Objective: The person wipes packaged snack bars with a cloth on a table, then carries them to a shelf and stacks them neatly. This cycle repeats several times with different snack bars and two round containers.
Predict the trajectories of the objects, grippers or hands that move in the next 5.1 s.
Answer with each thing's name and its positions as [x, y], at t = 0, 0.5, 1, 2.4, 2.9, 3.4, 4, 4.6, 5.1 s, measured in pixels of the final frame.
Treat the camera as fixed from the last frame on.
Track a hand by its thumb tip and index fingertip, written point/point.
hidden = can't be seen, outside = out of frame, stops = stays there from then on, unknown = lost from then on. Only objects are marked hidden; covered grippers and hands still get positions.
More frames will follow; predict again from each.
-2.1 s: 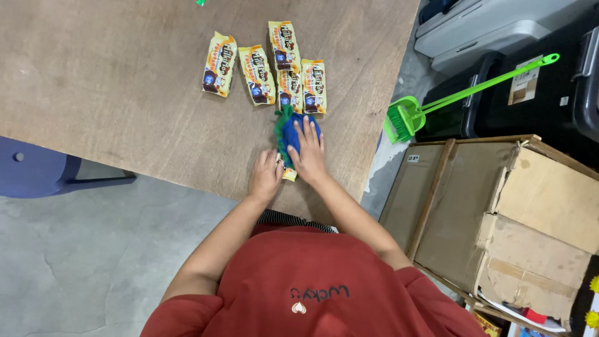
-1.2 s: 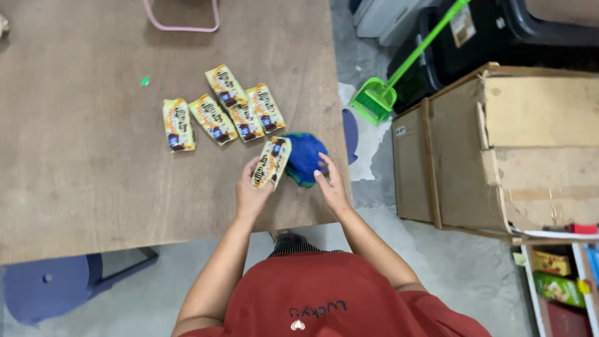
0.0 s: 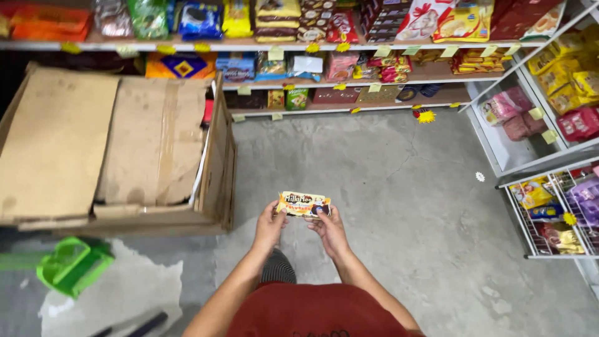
yellow Milky Moo snack pack: [304, 204] [308, 105] [315, 22] outside outside outside outside outside hidden
left hand: [285, 210]/[281, 200] [293, 115]/[291, 110] [301, 38]/[296, 28] outside outside outside outside [280, 62]/[279, 55] [219, 103]/[213, 97]
right hand: [320, 210]/[321, 204] [321, 122]/[323, 118] [328, 42]/[331, 39] outside outside outside outside [290, 52]/[290, 40] [244, 104]/[238, 100]

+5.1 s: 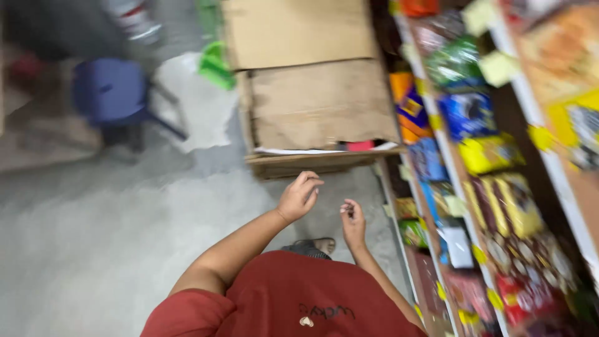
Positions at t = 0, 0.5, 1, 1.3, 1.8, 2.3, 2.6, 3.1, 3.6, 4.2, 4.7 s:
blue and green cloth: hidden [7, 67] [7, 67] [7, 67] [60, 110] [83, 78] [62, 91] [19, 108] [0, 104] outside outside
yellow Milky Moo snack pack: hidden hidden outside outside outside outside outside [1, 86] [36, 96] [25, 112] [30, 122]
left hand: [315, 191]/[320, 182] [105, 224]/[99, 216] outside outside outside outside outside [40, 126]/[31, 114] [41, 127]/[24, 108] [14, 110]/[1, 99] outside/[13, 97]
right hand: [342, 209]/[346, 200] [167, 221]/[162, 212] [94, 168]/[91, 161] [21, 118]/[13, 107] [9, 140]/outside [45, 71]/[51, 69] [32, 85]/[38, 85] [18, 115]/[8, 95] [27, 125]/[15, 106] [17, 106]/[29, 95] outside/[1, 67]

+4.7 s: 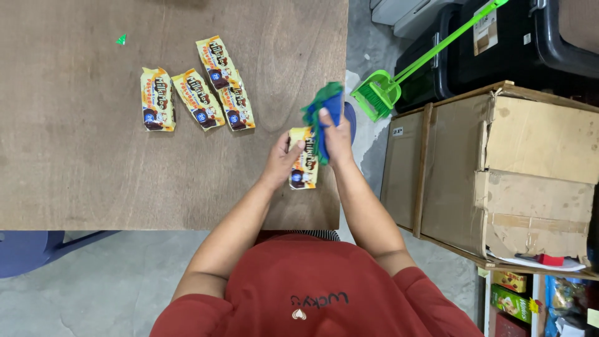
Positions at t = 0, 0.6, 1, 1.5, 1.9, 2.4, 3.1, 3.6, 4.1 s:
blue and green cloth: [325, 117] [312, 132] [301, 172] [313, 152] [313, 152] hidden hidden hidden hidden
yellow Milky Moo snack pack: [303, 158] [294, 162] [270, 132] [296, 141] [365, 178] [420, 325] outside outside outside
left hand: [302, 141]/[304, 132] [299, 147]/[299, 132] [251, 113]/[260, 105] [288, 123]/[288, 116] [364, 164]/[361, 155] [418, 313]/[420, 301] outside outside outside
right hand: [323, 111]/[319, 108] [307, 123]/[303, 121] [305, 161]/[298, 156] [331, 147]/[322, 136] [372, 208]/[379, 192] outside outside outside outside

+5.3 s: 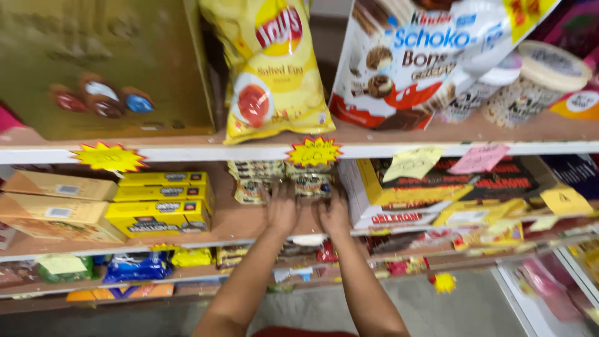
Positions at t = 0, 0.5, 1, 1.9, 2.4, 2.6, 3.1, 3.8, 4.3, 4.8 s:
left hand: [296, 199]/[291, 181] [294, 197]/[295, 187] [295, 197]/[294, 186] [295, 200]/[291, 184] [292, 204]/[289, 185] [292, 207]/[289, 185] [297, 209]/[288, 183] outside/[286, 321] outside outside
right hand: [322, 201]/[330, 182] [325, 202]/[331, 183] [324, 200]/[328, 183] [323, 202]/[328, 185] [324, 202]/[327, 186] [324, 202]/[327, 186] [321, 204]/[327, 184] [298, 319]/[301, 295] outside outside

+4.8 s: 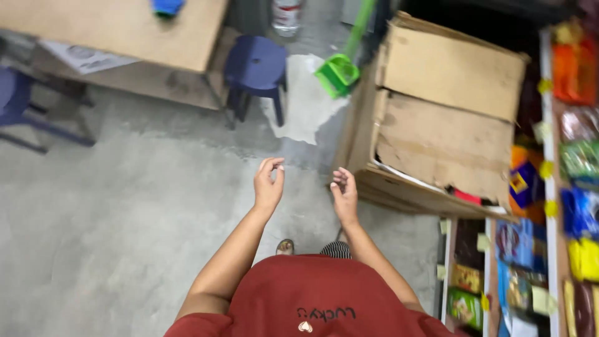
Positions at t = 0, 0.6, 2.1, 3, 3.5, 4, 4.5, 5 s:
blue and green cloth: [168, 7] [168, 7] [210, 54] [161, 5] outside outside outside outside
yellow Milky Moo snack pack: hidden outside outside hidden hidden outside outside [141, 11]
left hand: [281, 167]/[283, 160] [162, 115]/[161, 109] [164, 22]/[148, 19] [176, 33]/[197, 35] [172, 30]/[188, 25] [193, 48]/[199, 38] [179, 45]/[199, 56] [202, 60]/[212, 59]
right hand: [333, 184]/[340, 169] [233, 115]/[233, 100] [215, 56]/[219, 50] [183, 31]/[187, 12] [176, 42]/[176, 19] [206, 19]/[212, 17] [241, 14]/[238, 12] [192, 19]/[212, 12]

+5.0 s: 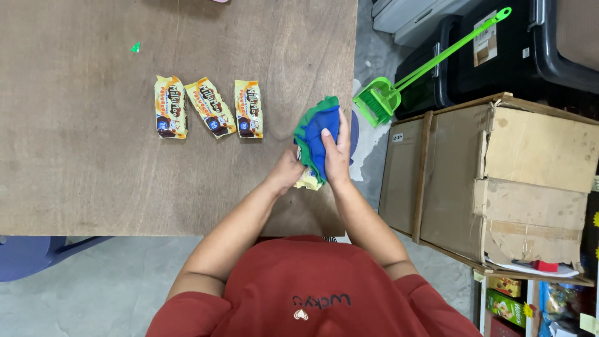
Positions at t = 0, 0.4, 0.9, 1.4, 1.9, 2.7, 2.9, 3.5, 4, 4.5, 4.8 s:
blue and green cloth: [316, 137] [282, 174] [273, 172] [311, 163] [311, 163] hidden hidden hidden hidden hidden hidden
yellow Milky Moo snack pack: [307, 176] [291, 128] [285, 128] [275, 148] [358, 175] outside outside outside outside outside outside
left hand: [316, 158]/[321, 150] [281, 130]/[292, 128] [278, 143]/[295, 134] [274, 146]/[295, 149] [345, 149]/[371, 162] [434, 332]/[428, 329] outside outside outside outside outside
right hand: [324, 131]/[337, 108] [293, 181]/[296, 153] [287, 172]/[286, 147] [306, 170]/[309, 146] [372, 202]/[346, 195] outside outside outside outside outside outside

